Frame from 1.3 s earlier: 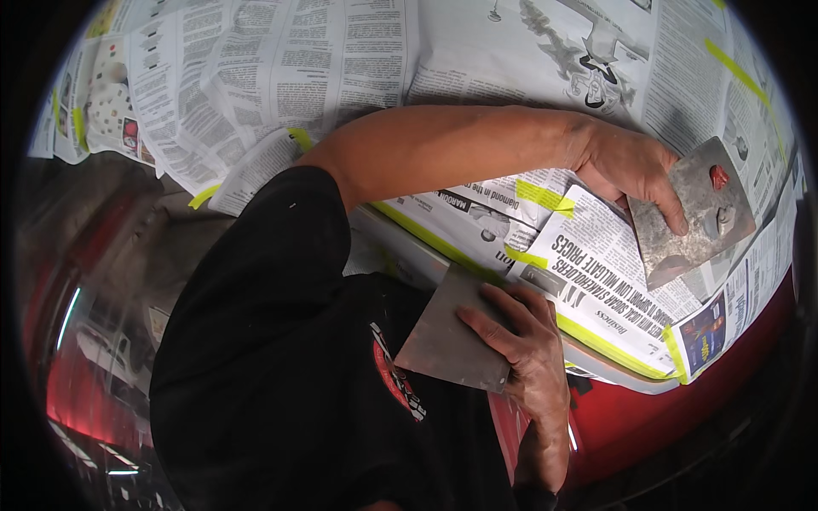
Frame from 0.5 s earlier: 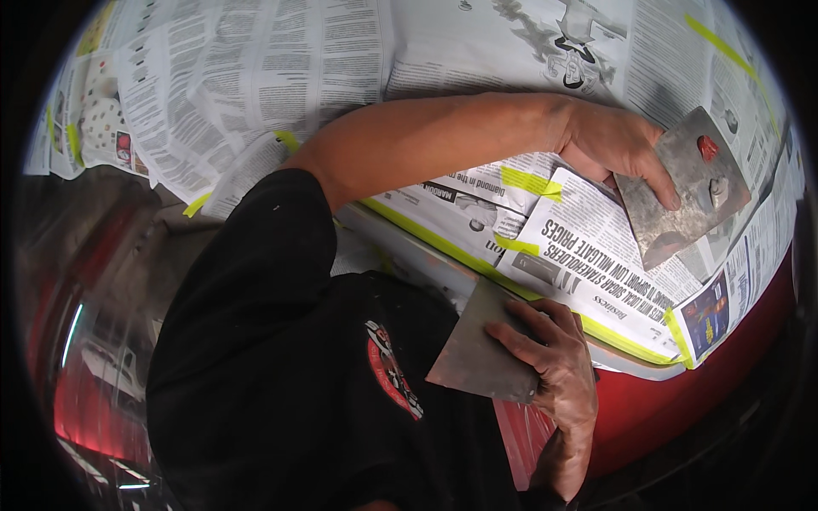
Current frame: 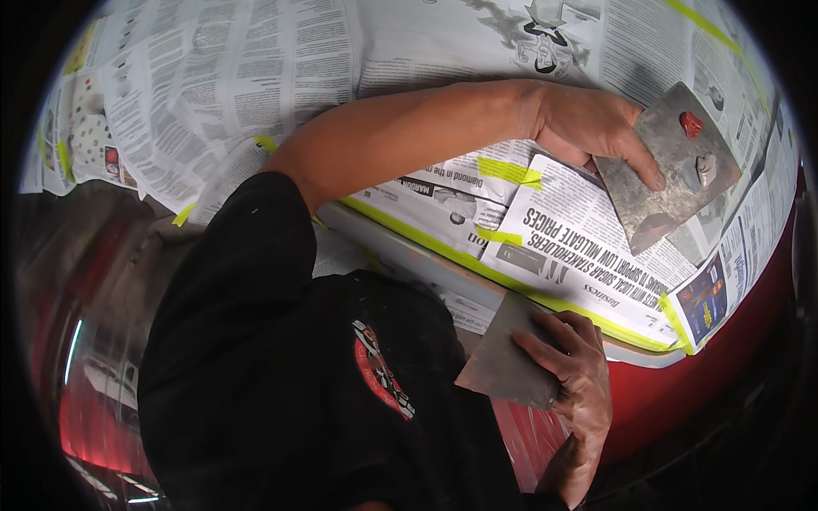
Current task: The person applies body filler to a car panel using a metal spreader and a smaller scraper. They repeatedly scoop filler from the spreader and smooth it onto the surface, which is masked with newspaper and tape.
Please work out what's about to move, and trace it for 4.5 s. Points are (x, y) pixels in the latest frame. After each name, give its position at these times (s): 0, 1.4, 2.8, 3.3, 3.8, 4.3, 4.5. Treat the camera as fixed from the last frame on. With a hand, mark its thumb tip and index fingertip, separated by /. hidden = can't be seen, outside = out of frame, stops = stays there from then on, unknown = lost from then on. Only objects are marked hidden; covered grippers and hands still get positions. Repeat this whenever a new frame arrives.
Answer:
metal plate with red and white filler blobs: (667, 167) (669, 166) (663, 142) (663, 151) (660, 138) stops
plain metal scraper blade: (515, 353) (460, 336) (510, 316) (399, 308) (501, 323) (438, 293) (400, 284)
left hand: (663, 187)/(682, 184) (662, 186)/(683, 181) (660, 163)/(672, 148) (663, 169)/(671, 154) (657, 150)/(668, 143) stops
right hand: (520, 386)/(520, 336) (493, 374)/(470, 322) (501, 352)/(526, 321) (410, 344)/(415, 306) (498, 359)/(513, 338) (434, 328)/(447, 305) (405, 322)/(412, 296)

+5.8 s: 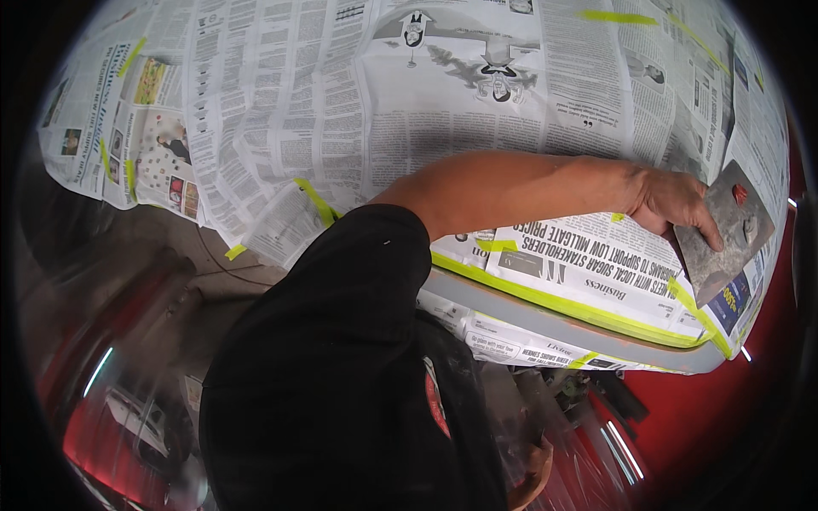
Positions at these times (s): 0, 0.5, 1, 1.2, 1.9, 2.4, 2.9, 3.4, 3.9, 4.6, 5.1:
metal plate with red and white filler blobs: (725, 233) (705, 214) (701, 212) (700, 212) (699, 212) (699, 212) (698, 215) (684, 211) (690, 269) (636, 362) (628, 407)
plain metal scraper blade: (502, 394) (506, 422) (504, 415) (500, 414) (489, 411) (494, 408) (496, 406) (488, 404) (599, 417) (597, 420) (561, 425)
left hand: (718, 247)/(732, 245) (703, 240)/(712, 235) (701, 234)/(712, 229) (699, 231)/(711, 228) (695, 228)/(705, 224) (696, 230)/(707, 226) (693, 232)/(704, 226) (673, 222)/(688, 215) (681, 299)/(693, 273) (621, 383)/(634, 362) (614, 422)/(623, 403)
right hand: (530, 444)/(528, 432) (515, 439)/(517, 426) (509, 433)/(509, 421) (503, 431)/(504, 416) (488, 430)/(489, 415) (496, 422)/(496, 408) (497, 416)/(497, 403) (488, 410)/(484, 404) (595, 420)/(607, 411) (590, 423)/(607, 406) (555, 434)/(567, 416)

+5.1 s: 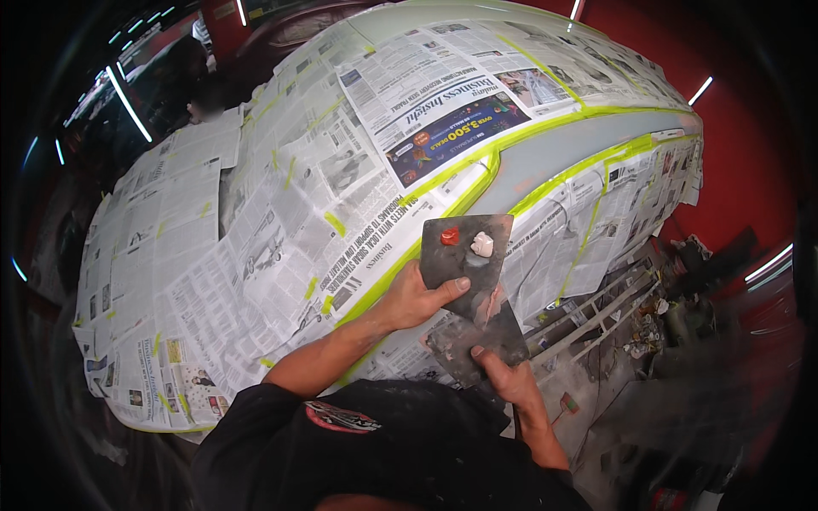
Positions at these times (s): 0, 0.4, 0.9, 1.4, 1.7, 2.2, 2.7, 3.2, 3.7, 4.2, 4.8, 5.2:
metal plate with red and white filler blobs: (464, 264) (528, 248) (537, 253) (516, 248) (568, 313) (591, 301) (517, 312) (540, 322) (512, 298) (506, 289) (496, 283) (488, 305)
plain metal scraper blade: (478, 341) (559, 364) (535, 310) (572, 297) (555, 357) (607, 385) (565, 378) (599, 390) (552, 356) (525, 354) (543, 362) (552, 357)
left hand: (466, 283)/(471, 269) (526, 272)/(535, 267) (536, 262)/(543, 243) (510, 277)/(521, 260) (567, 330)/(577, 307) (584, 289)/(602, 304) (509, 298)/(553, 288) (535, 337)/(547, 323) (519, 314)/(526, 303) (512, 306)/(518, 303) (495, 300)/(508, 280) (479, 318)/(487, 303)
right hand: (481, 351)/(475, 331) (555, 361)/(569, 330) (530, 309)/(540, 280) (583, 286)/(590, 282) (562, 307)/(565, 296) (618, 377)/(621, 364) (582, 373)/(588, 356) (595, 396)/(605, 385) (565, 359)/(580, 322) (536, 338)/(556, 312) (549, 358)/(554, 345) (550, 352)/(565, 336)

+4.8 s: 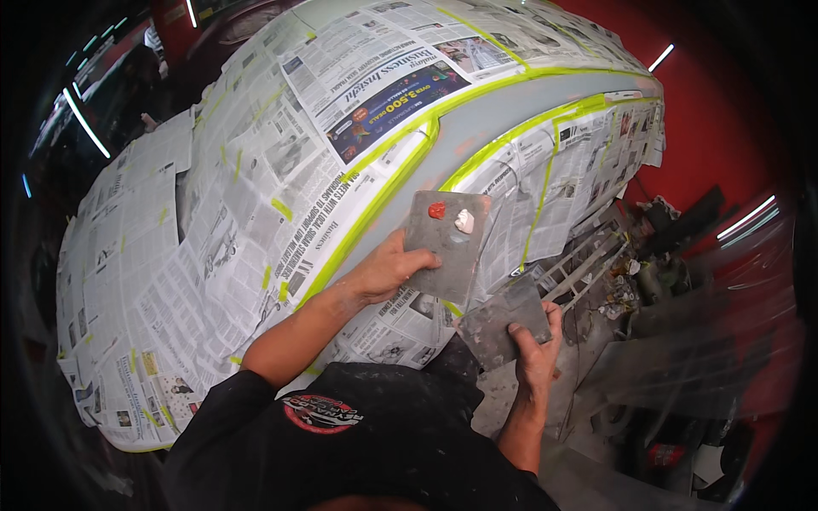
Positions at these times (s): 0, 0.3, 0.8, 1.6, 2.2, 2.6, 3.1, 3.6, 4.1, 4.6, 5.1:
metal plate with red and white filler blobs: (445, 245) (440, 268) (425, 219) (461, 290) (428, 261) (427, 262) (424, 254) (458, 246) (470, 230) (459, 270) (407, 213)
plain metal scraper blade: (506, 324) (514, 318) (501, 321) (500, 324) (527, 315) (523, 311) (510, 301) (491, 321) (466, 339) (519, 322) (548, 334)
left hand: (445, 262)/(459, 242) (431, 282)/(440, 267) (436, 243)/(440, 222) (457, 294)/(463, 275) (431, 261)/(431, 240) (432, 266)/(439, 250) (432, 257)/(441, 245) (453, 254)/(457, 242) (465, 241)/(476, 221) (456, 281)/(464, 266) (412, 228)/(419, 207)
right hand: (512, 319)/(516, 306) (511, 313)/(526, 295) (505, 318)/(521, 308) (509, 349)/(498, 311) (556, 316)/(555, 289) (522, 321)/(523, 289) (487, 309)/(499, 282) (478, 331)/(475, 308) (474, 351)/(475, 345) (515, 319)/(536, 297) (542, 340)/(551, 329)

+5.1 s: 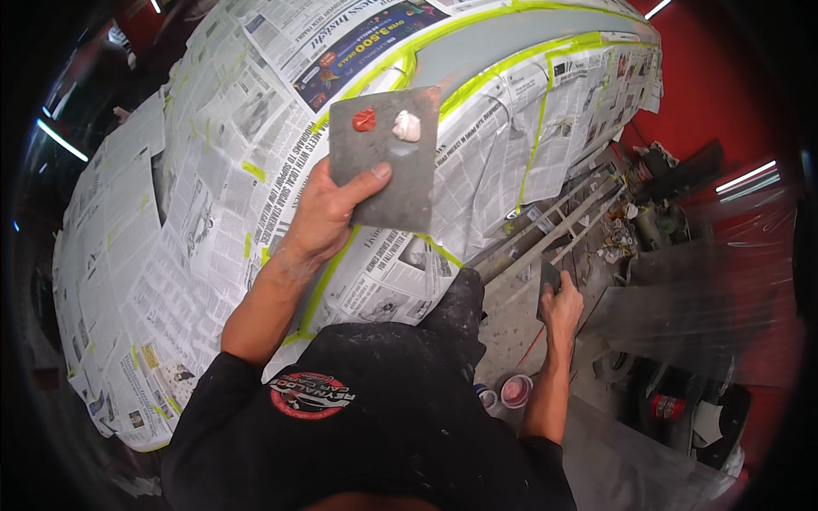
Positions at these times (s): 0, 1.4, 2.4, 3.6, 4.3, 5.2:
metal plate with red and white filler blobs: (382, 160) (358, 235) (375, 221) (363, 226) (332, 135) (360, 150)
plain metal scraper blade: (550, 284) (532, 323) (507, 326) (460, 278) (370, 271) (400, 263)
left hand: (388, 176)/(397, 152) (357, 245)/(357, 222) (376, 230)/(381, 211) (356, 246)/(368, 206) (335, 170)/(349, 139) (364, 179)/(373, 166)
right hand: (543, 291)/(553, 279) (528, 323)/(536, 316) (526, 319)/(526, 289) (446, 257)/(469, 212) (359, 256)/(358, 213) (382, 228)/(385, 198)

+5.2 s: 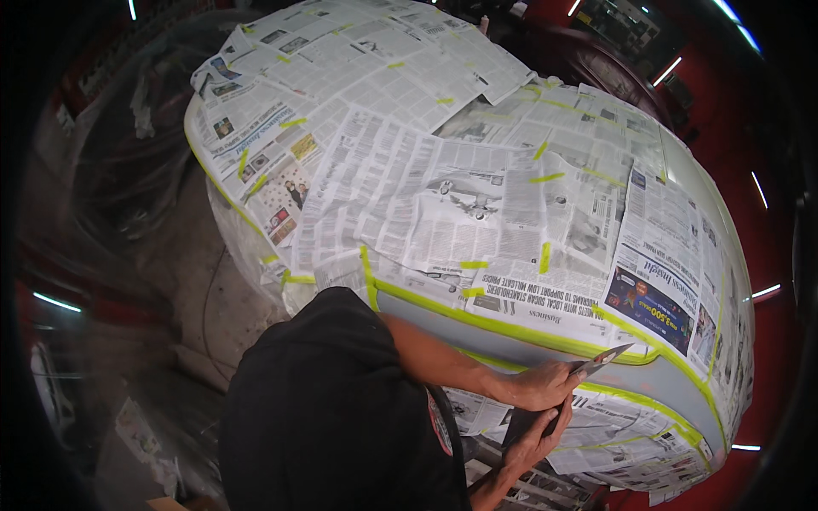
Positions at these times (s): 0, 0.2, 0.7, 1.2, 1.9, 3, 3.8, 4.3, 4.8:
metal plate with red and white filler blobs: (598, 362) (579, 417) (592, 382) (568, 417) (562, 338) (539, 390) (551, 387) (529, 413) (526, 413)
plain metal scraper blade: (529, 425) (529, 435) (528, 456) (514, 447) (532, 479) (555, 427) (533, 437) (572, 444) (566, 437)
left hand: (583, 378)/(584, 370) (567, 417)/(597, 388) (581, 394)/(577, 403) (560, 434)/(548, 432) (557, 351)/(566, 342) (527, 399)/(545, 388) (553, 397)/(568, 378) (526, 425)/(544, 413) (522, 428)/(542, 415)
right hand: (557, 408)/(568, 393) (585, 432)/(579, 415) (549, 441)/(560, 425) (563, 448)/(551, 442) (551, 483)/(555, 491) (521, 445)/(547, 412) (504, 451)/(525, 430) (535, 465)/(561, 430) (536, 455)/(552, 422)

